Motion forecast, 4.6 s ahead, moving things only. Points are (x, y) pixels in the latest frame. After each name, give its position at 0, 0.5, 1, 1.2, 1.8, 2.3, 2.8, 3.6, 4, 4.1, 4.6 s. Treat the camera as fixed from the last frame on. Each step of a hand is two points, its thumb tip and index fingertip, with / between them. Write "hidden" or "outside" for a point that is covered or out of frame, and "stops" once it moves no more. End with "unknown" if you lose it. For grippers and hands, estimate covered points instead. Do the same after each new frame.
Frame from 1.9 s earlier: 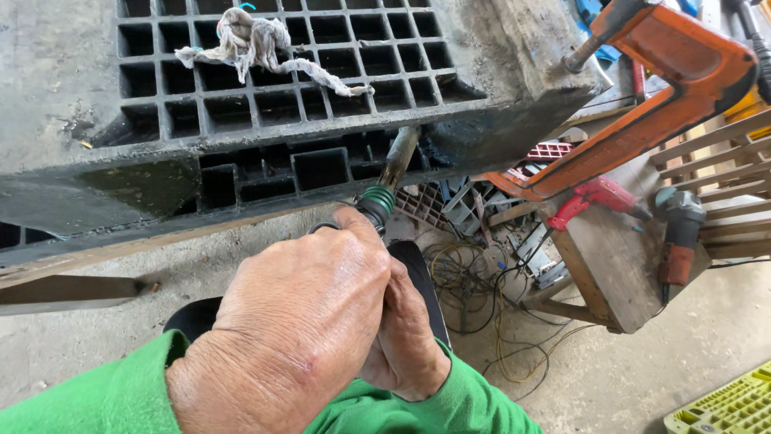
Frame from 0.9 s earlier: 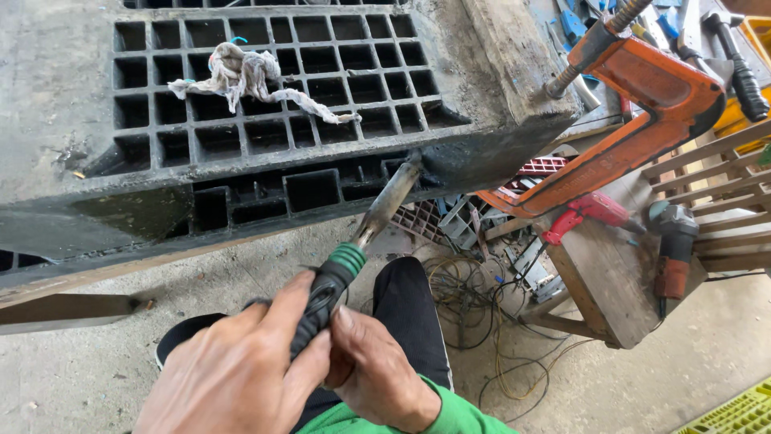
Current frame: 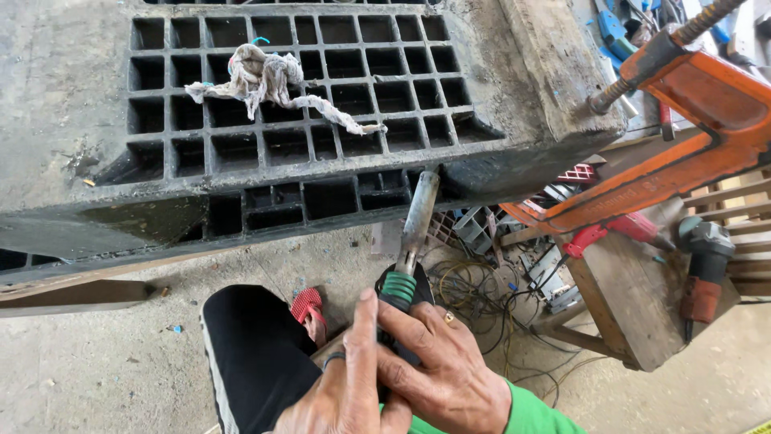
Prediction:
soldering iron with green and black taped handle: (398, 289) (453, 280) (432, 277) (418, 279) (392, 201) (356, 181) (356, 191) (346, 193) (357, 209) (356, 223) (388, 254)
left hand: (380, 401)/(355, 304) (349, 302)/(328, 265) (335, 174)/(323, 174) (336, 185)/(325, 180) (335, 189)/(323, 192) (329, 183)/(322, 180) (332, 184)/(316, 185) (330, 180)/(319, 181) (326, 177)/(320, 180) (326, 176)/(320, 177) (326, 179)/(316, 187)
right hand: (390, 374)/(365, 340) (430, 349)/(456, 332) (408, 341)/(435, 333) (387, 342)/(413, 329) (367, 251)/(387, 234) (336, 244)/(326, 225) (331, 252)/(330, 241) (320, 260)/(313, 244) (335, 275)/(330, 258) (332, 288)/(324, 271) (368, 310)/(384, 306)

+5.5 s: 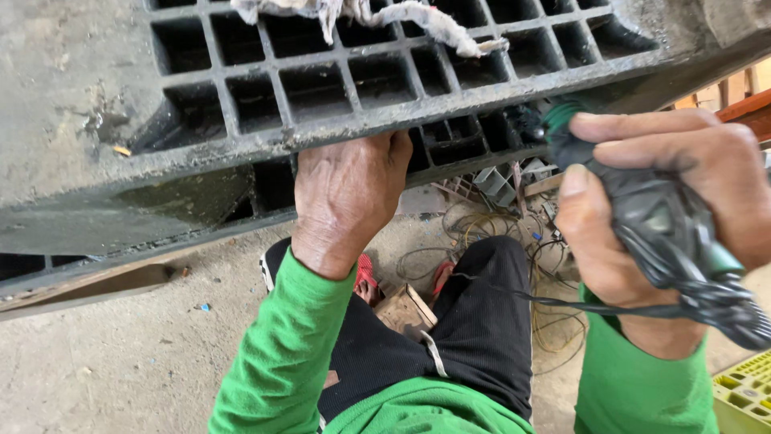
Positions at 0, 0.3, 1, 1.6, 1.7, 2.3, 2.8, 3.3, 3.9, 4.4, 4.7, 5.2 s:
soldering iron with green and black taped handle: (566, 123) (584, 152) (535, 112) (519, 104) (532, 108) (577, 125) (536, 105) (510, 105) (517, 107) (522, 110) (584, 176) (602, 188)
left hand: (403, 133)/(388, 145) (401, 128)/(385, 144) (388, 134)/(382, 149) (388, 138)/(382, 140) (390, 136)/(382, 135) (394, 137)/(382, 131) (396, 135)/(386, 123) (388, 136)/(382, 143) (385, 138)/(380, 150) (384, 135)/(377, 148) (387, 132)/(377, 135) (386, 131)/(377, 142)
right hand: (585, 176)/(613, 170) (612, 220)/(651, 208) (556, 169)/(606, 159) (547, 153)/(584, 142) (568, 159)/(601, 156) (610, 181)/(645, 169) (559, 163)/(602, 147) (531, 125)/(573, 114) (513, 126)/(558, 119) (547, 159)/(595, 138) (609, 242)/(653, 231) (625, 267)/(666, 257)

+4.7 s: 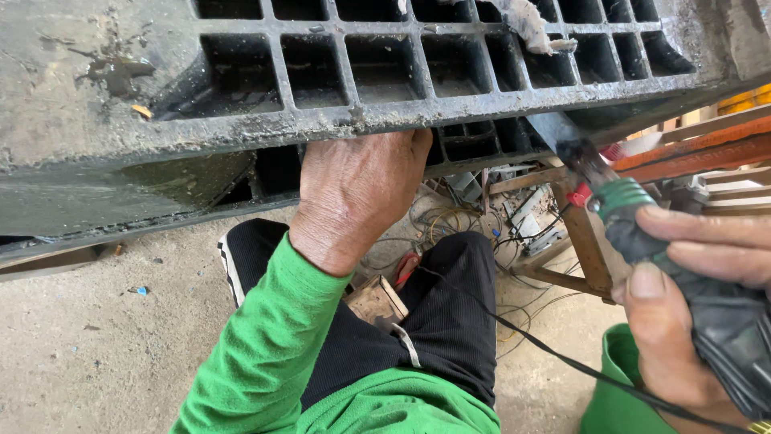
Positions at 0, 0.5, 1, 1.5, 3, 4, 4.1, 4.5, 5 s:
soldering iron with green and black taped handle: (623, 201) (628, 213) (591, 203) (596, 178) (640, 239) (637, 225) (630, 247) (573, 265) (578, 267)
left hand: (422, 128)/(406, 130) (419, 127)/(404, 137) (422, 131)/(408, 135) (420, 128)/(402, 142) (431, 122)/(417, 114) (427, 129)/(408, 122) (419, 138)/(402, 156) (538, 291)/(543, 318) (533, 301)/(548, 309)
right hand: (645, 268)/(682, 261) (644, 289)/(680, 283) (591, 276)/(641, 259) (597, 250)/(637, 236) (640, 317)/(704, 313) (635, 298)/(697, 294) (615, 317)/(672, 317) (558, 332)/(599, 333) (563, 328)/(616, 328)

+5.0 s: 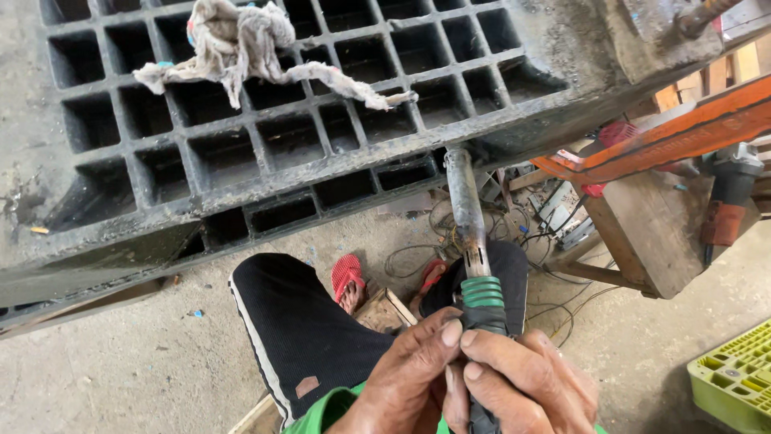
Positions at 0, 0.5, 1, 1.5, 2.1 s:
soldering iron with green and black taped handle: (482, 294) (498, 274) (509, 246) (505, 249) (502, 259)
left hand: (449, 328)/(471, 334) (458, 306)/(483, 319) (462, 287)/(500, 304) (444, 320)/(483, 294) (429, 337)/(449, 280)
right hand: (450, 360)/(481, 363) (475, 354)/(503, 338) (468, 328)/(511, 343) (440, 331)/(494, 344) (442, 349)/(486, 350)

